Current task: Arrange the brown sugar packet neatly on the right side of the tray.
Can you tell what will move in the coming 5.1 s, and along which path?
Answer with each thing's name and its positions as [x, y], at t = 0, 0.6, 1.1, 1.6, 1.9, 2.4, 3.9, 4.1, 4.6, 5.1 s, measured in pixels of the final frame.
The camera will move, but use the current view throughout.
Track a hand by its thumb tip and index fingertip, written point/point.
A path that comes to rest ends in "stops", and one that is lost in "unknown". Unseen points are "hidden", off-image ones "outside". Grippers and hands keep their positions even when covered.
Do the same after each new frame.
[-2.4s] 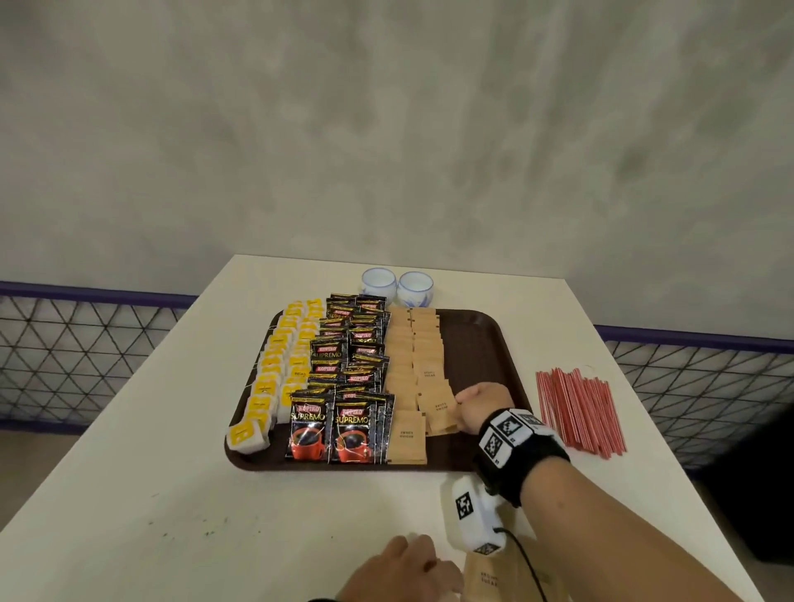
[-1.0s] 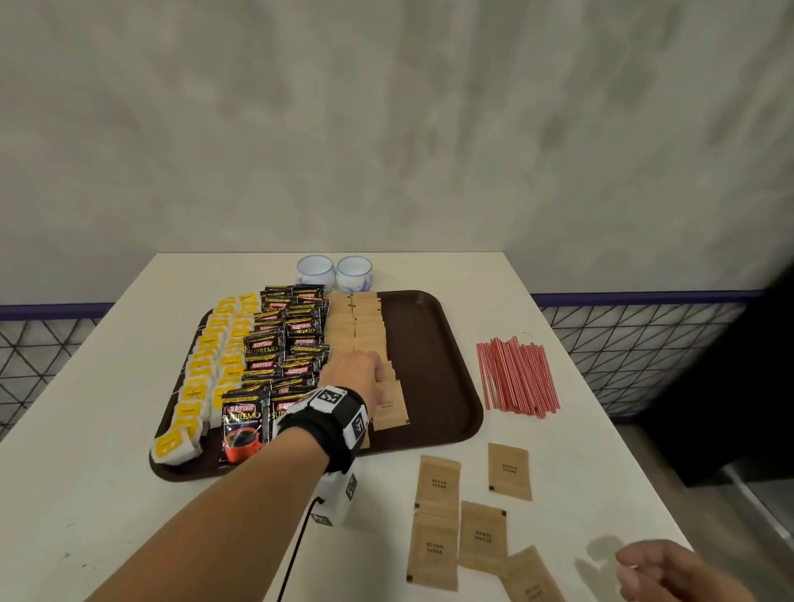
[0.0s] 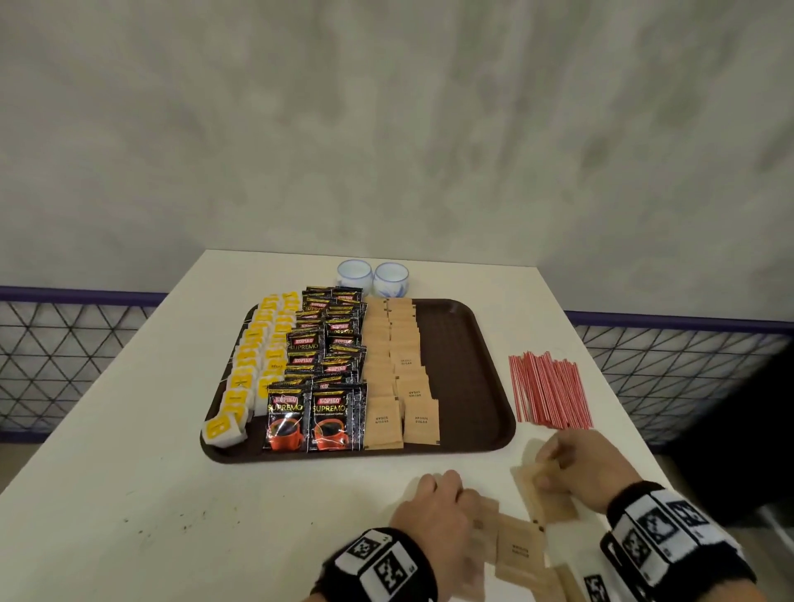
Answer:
brown sugar packet: [545, 494] [418, 417] [421, 417] [421, 417] [421, 417] [421, 417] hidden hidden hidden hidden
brown sugar packet: [485, 518] [453, 505] [419, 450] [402, 437] [394, 432] [384, 424] hidden hidden hidden hidden
brown sugar packet: [471, 573] [471, 573] [471, 573] [471, 573] [471, 573] [483, 519] [385, 422] stops
brown sugar packet: [520, 547] [520, 547] [520, 547] [520, 547] [520, 547] [513, 529] [422, 424] [422, 424] [422, 424] hidden
brown sugar packet: [555, 587] [555, 587] [555, 587] [555, 587] [555, 587] [555, 587] [555, 587] [562, 600] [492, 472] [419, 418]
brown sugar packet: hidden hidden hidden hidden outside outside outside outside outside [448, 527]
left hand: [471, 560]/[471, 495] [441, 538]/[443, 502] [422, 429]/[440, 418] [424, 406]/[433, 388] [429, 399]/[433, 373] [476, 534]/[470, 473] [386, 406]/[390, 381] [463, 518]/[452, 482] outside [465, 593]/[427, 584]
right hand: [543, 481]/[540, 468] [431, 399]/[421, 394] [506, 454]/[503, 435] outside/[601, 532] [537, 598]/[553, 532] [538, 525]/[530, 531] outside/[608, 566] outside/[553, 547] [509, 468]/[493, 462] [432, 411]/[431, 395]

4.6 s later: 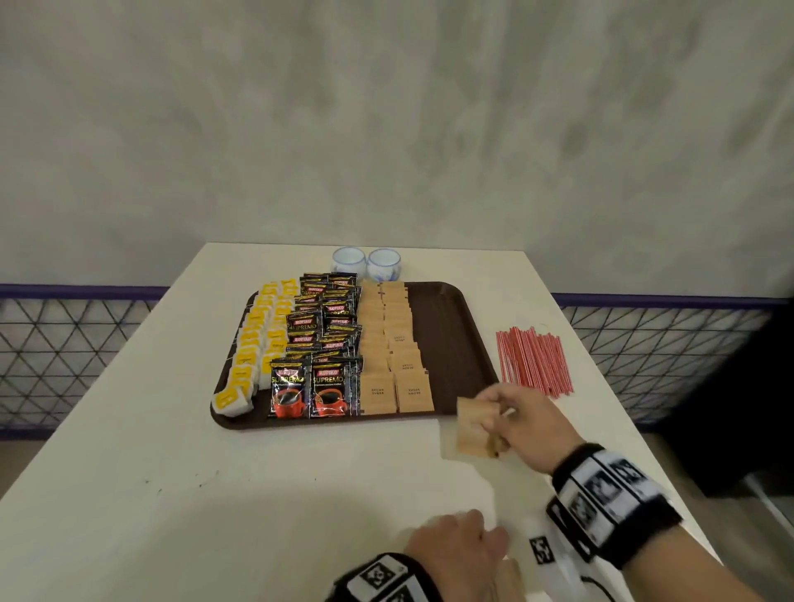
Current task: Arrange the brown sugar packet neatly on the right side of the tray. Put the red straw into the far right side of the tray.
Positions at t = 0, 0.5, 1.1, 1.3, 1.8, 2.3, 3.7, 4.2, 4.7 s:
dark brown tray: [356, 353] [356, 353] [356, 353] [356, 353] [356, 353] [356, 353] hidden hidden [347, 425]
brown sugar packet: [478, 427] [411, 385] [419, 493] stops
brown sugar packet: [509, 581] [439, 473] [378, 380] [389, 377] [385, 377] [375, 387] [371, 495] stops
left hand: [482, 558]/[483, 546] [453, 526]/[420, 523] [363, 367]/[373, 367] [373, 370]/[368, 376] [370, 381]/[369, 382] [363, 385]/[352, 387] unknown
right hand: [492, 423]/[477, 416] [424, 379]/[422, 364] [460, 422]/[460, 395] [457, 419]/[456, 396] [405, 383]/[404, 376] [390, 398]/[399, 389] unknown

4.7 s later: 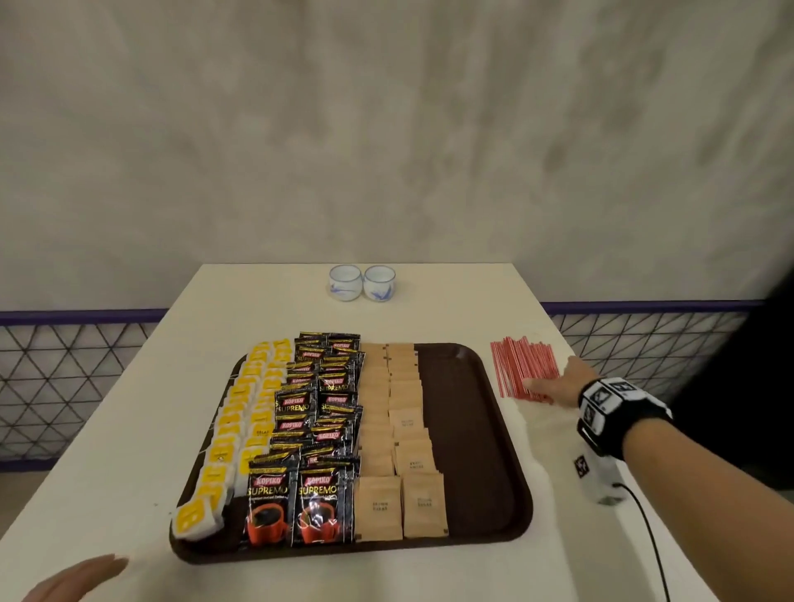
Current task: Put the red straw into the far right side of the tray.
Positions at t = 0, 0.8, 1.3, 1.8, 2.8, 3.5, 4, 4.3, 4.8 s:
bunch of red straws: [525, 369] [531, 395] [535, 413] [551, 444] [538, 429] [582, 373] [555, 397] stops

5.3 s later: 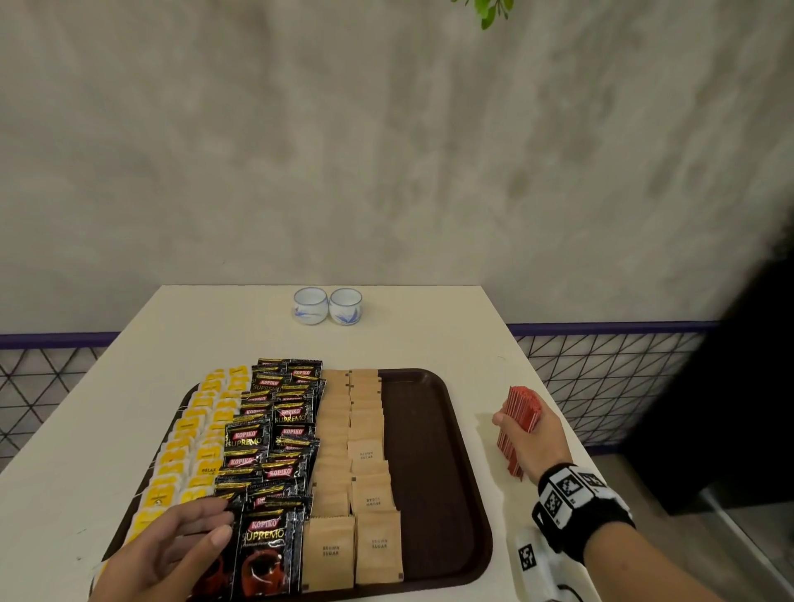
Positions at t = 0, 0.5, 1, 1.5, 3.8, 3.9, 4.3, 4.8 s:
bunch of red straws: [517, 428] [497, 418] [442, 434] [434, 442] [432, 454] stops
blue and white cup: [310, 305] [310, 305] [310, 305] [310, 305] [310, 305] [310, 305] [313, 302] [338, 309]
blue and white cup: [346, 307] [346, 307] [346, 307] [346, 307] [346, 307] [346, 307] [343, 303] [401, 313]
left hand: [231, 538]/[233, 510] [205, 553]/[205, 525] [142, 592]/[147, 567] [135, 598]/[139, 573] unknown
right hand: [498, 413]/[508, 399] [469, 409]/[474, 400] [416, 438]/[432, 423] [409, 428]/[430, 416] [375, 333]/[382, 319] [359, 326]/[362, 307] [350, 329]/[340, 313] [400, 325]/[410, 331]

